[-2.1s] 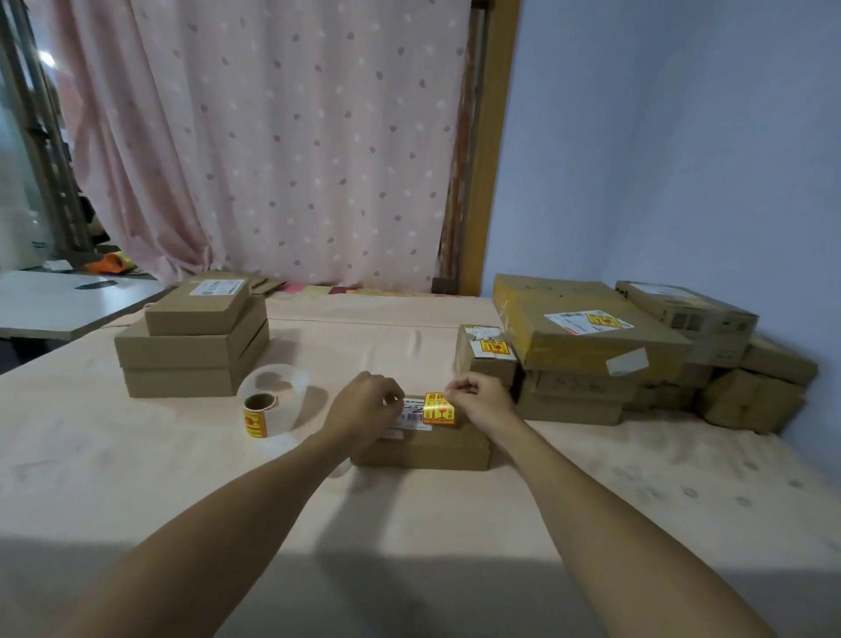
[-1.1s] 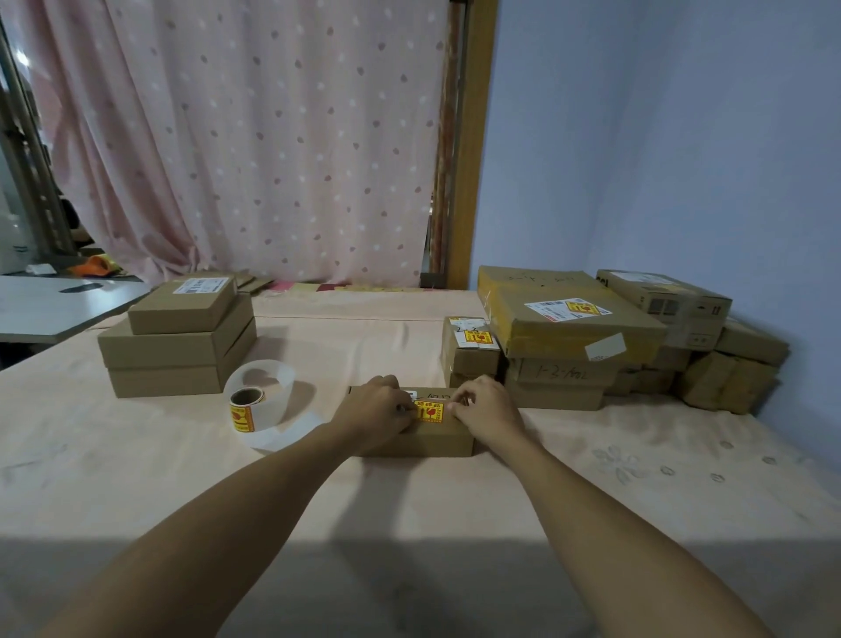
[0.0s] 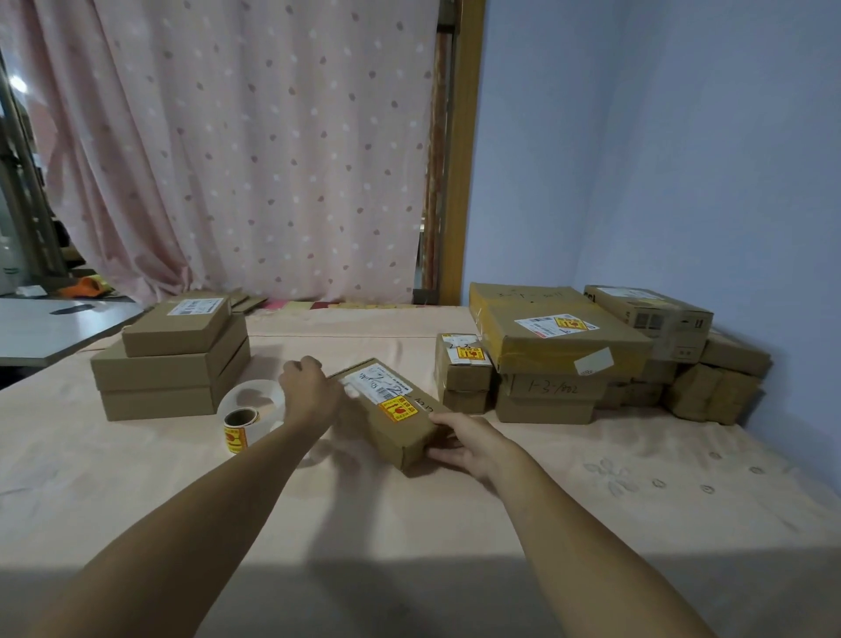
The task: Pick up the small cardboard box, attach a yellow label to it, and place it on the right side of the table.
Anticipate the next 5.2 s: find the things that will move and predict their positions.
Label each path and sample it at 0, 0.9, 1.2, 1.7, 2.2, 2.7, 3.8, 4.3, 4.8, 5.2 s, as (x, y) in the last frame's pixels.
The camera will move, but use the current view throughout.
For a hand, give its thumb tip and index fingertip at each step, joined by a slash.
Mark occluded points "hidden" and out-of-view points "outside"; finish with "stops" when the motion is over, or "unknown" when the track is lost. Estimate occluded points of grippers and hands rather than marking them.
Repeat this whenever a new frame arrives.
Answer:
small cardboard box with handwriting and scribbled shipping label: (388, 412) (409, 389) stops
small cardboard box with printed shipping label: (177, 325) (177, 325) (177, 325) (177, 325) (177, 325) (173, 319) (318, 326) (407, 407) (406, 484) (403, 484)
yellow label: (398, 409) (405, 392) stops
left hand: (332, 386)/(318, 371) (392, 403)/(387, 398) (400, 403)/(385, 391) (349, 377)/(344, 364) (148, 348)/(142, 343) (147, 330)/(139, 338) (243, 313)/(240, 316) (344, 414)/(339, 405) (332, 472)/(333, 478) (305, 465)/(307, 479)
right hand: (428, 419)/(435, 421) (428, 414)/(438, 429) (416, 407)/(440, 406) (383, 371)/(381, 377) (218, 351)/(221, 360) (189, 328)/(210, 323) (385, 312)/(385, 317) (471, 380)/(467, 395) (469, 469)/(465, 473) (457, 448)/(463, 443)

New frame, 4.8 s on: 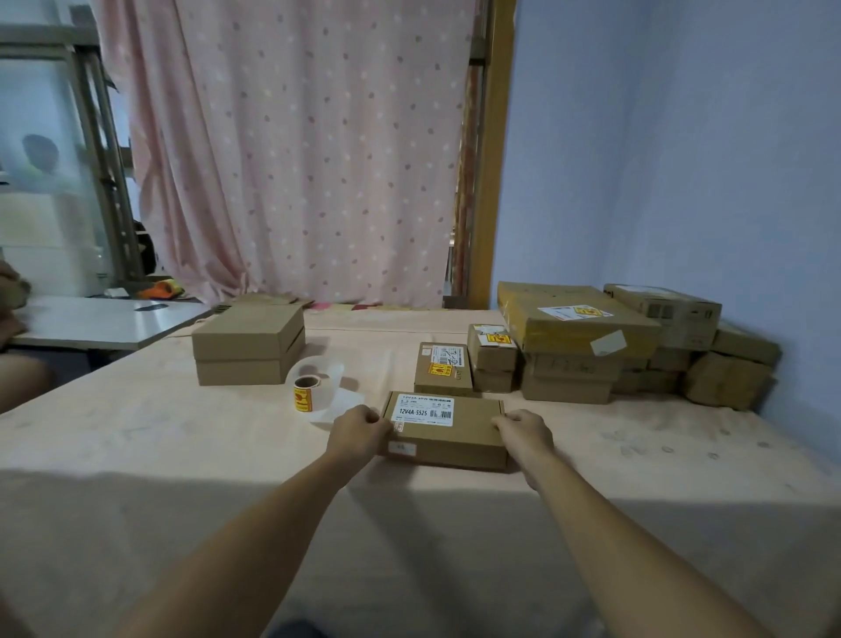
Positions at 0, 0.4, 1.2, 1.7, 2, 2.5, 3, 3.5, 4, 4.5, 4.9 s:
roll of yellow labels with trailing backing paper: (307, 393) (307, 393) (308, 392) (306, 396) (319, 359) (312, 352) (301, 357) (301, 363) (302, 363) (296, 375) (277, 399)
left hand: (385, 419)/(386, 425) (365, 412)/(365, 424) (283, 382)/(305, 375) (301, 386)/(296, 391) (315, 350)/(305, 360) (308, 358)/(309, 350) (311, 354)/(307, 352) (302, 365)/(303, 359) (308, 363)/(303, 363) (296, 377)/(298, 371) (275, 399)/(285, 390)
right hand: (497, 421)/(494, 426) (487, 407)/(492, 404) (398, 373)/(398, 375) (354, 379)/(350, 381) (316, 370)/(323, 351) (309, 354)/(321, 342) (312, 351)/(310, 348) (316, 352)/(323, 355) (305, 359)/(313, 360) (328, 360)/(327, 363) (349, 359)/(346, 359)

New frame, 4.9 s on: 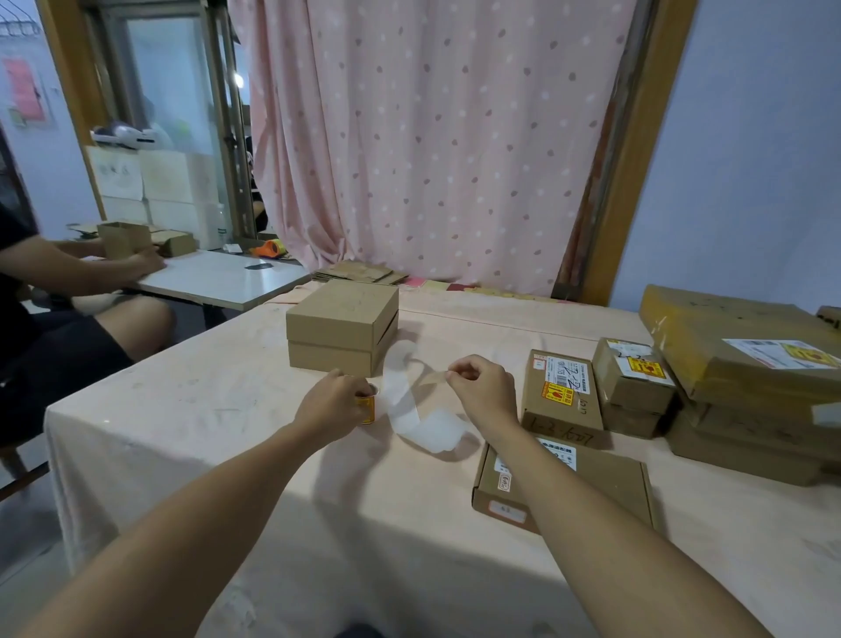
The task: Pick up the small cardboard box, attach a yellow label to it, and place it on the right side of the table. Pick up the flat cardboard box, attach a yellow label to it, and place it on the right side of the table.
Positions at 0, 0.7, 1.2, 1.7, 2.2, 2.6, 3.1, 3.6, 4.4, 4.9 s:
small cardboard box with printed shipping label: (562, 488) (562, 488) (562, 488) (562, 488) (558, 487) (548, 415) (565, 390) (576, 386) (568, 382) (568, 382)
yellow label: (435, 376) (515, 409) (593, 469) (591, 475) (588, 472) (565, 412) (567, 388) (578, 381) stops
left hand: (362, 406)/(373, 395) (494, 404)/(497, 404) (584, 460)/(583, 447) (576, 455)/(572, 451) (497, 422)/(487, 423) (478, 354)/(463, 342) (553, 411)/(531, 387) (545, 400)/(541, 376) (429, 344)/(431, 336) (297, 318)/(286, 313)
right hand: (450, 374)/(447, 374) (533, 404)/(532, 398) (604, 458)/(604, 451) (613, 460)/(613, 461) (625, 451)/(622, 462) (619, 426)/(614, 430) (605, 401)/(611, 410) (598, 407)/(616, 418) (489, 338)/(485, 338) (375, 327)/(383, 323)

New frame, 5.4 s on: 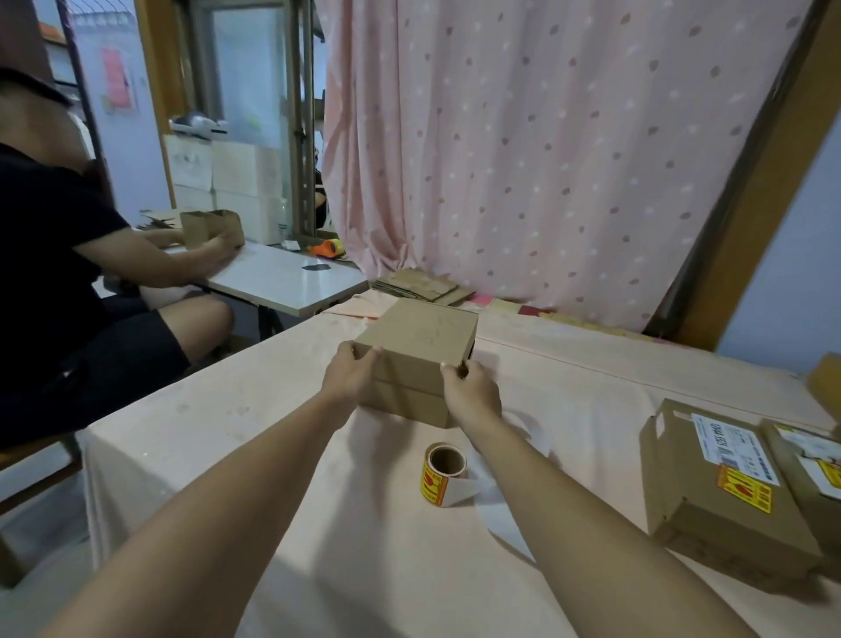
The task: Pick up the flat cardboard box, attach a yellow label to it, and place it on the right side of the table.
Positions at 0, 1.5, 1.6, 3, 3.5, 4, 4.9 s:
flat cardboard box with handwritten characters: (417, 343) (708, 351) (786, 342) outside outside outside outside
left hand: (377, 344)/(360, 346) (597, 419)/(580, 349) (673, 441)/(640, 367) (691, 611)/(682, 613) (640, 603)/(642, 615) (545, 532)/(550, 540) (447, 467)/(441, 462)
right hand: (448, 361)/(453, 362) outside/(799, 380) outside/(809, 412) outside outside outside (573, 479)/(563, 485)

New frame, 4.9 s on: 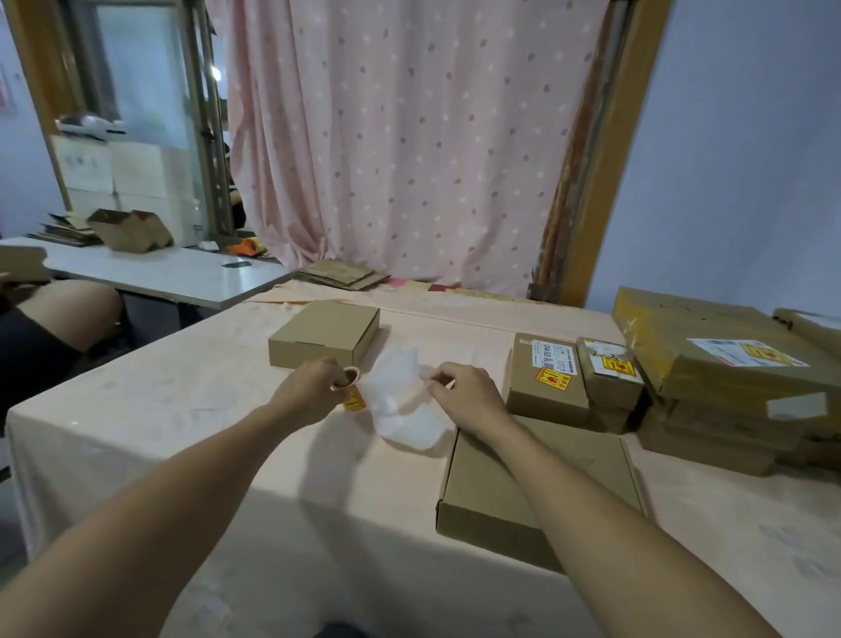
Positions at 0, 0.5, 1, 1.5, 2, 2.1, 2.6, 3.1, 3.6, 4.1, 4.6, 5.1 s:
roll of yellow labels with trailing backing paper: (351, 388) (399, 352) (408, 352) (402, 362) (399, 363) (399, 362) (383, 372) (399, 406) stops
yellow label: hidden hidden hidden hidden hidden hidden (442, 367) (498, 389) (538, 418) (590, 487) (582, 487) (578, 483)
left hand: (347, 392)/(343, 390) (405, 337)/(404, 351) (414, 366)/(421, 352) (408, 370)/(414, 359) (411, 369)/(410, 360) (408, 370)/(408, 361) (379, 375)/(384, 377) (401, 410)/(395, 414) (494, 399)/(498, 402) (589, 474)/(582, 464) (558, 450)/(550, 446) (478, 420)/(466, 427)
right hand: (433, 381)/(427, 388) (395, 361)/(406, 343) (407, 364)/(415, 349) (408, 358)/(418, 356) (407, 362)/(412, 359) (412, 360)/(411, 358) (459, 361)/(453, 361) (515, 374)/(510, 377) (555, 411)/(551, 401) (593, 476)/(589, 470) (616, 455)/(616, 456) (616, 460)/(614, 465)

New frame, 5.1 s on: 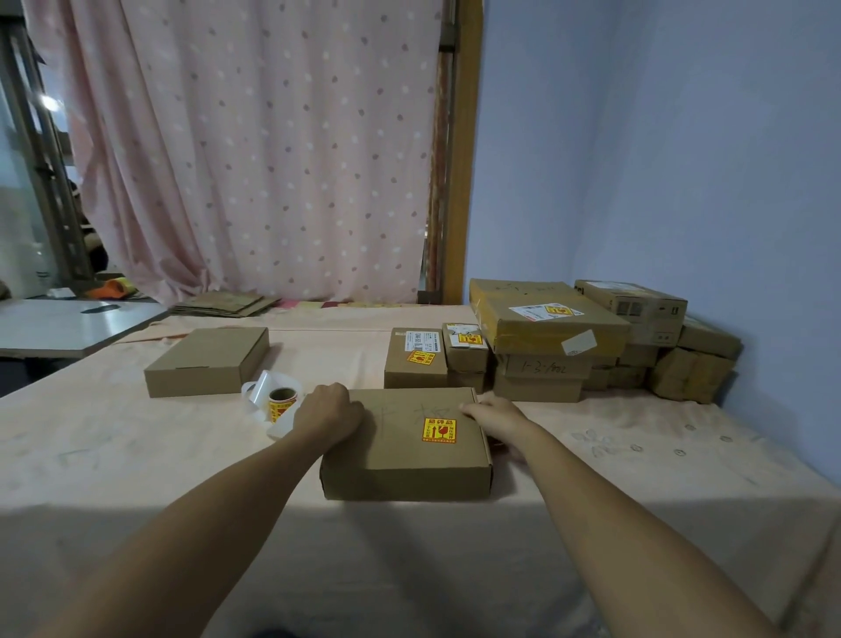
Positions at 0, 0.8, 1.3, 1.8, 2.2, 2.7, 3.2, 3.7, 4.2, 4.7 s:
flat cardboard box with handwritten characters: (406, 442) (417, 326) (439, 330) stops
plain flat cardboard box: (208, 362) (208, 362) (208, 362) (208, 362) (208, 362) (208, 362) (208, 362) (208, 355) (208, 352) (215, 289)
yellow label: (439, 430) (430, 321) stops
left hand: (354, 398)/(345, 407) (345, 320)/(347, 336) (406, 330)/(400, 336) (406, 330)/(397, 334) (399, 330)/(394, 336) (332, 331)/(329, 334) (169, 365)/(167, 378) (158, 358)/(148, 371) (160, 358)/(153, 370) (140, 325)/(166, 337)
right hand: (462, 405)/(465, 411) (459, 325)/(478, 345) (458, 333)/(485, 353) (471, 341)/(484, 352) (462, 363)/(468, 379) (351, 355)/(362, 375) (235, 358)/(249, 358) (226, 362)/(242, 366) (221, 358)/(235, 362) (270, 324)/(277, 314)

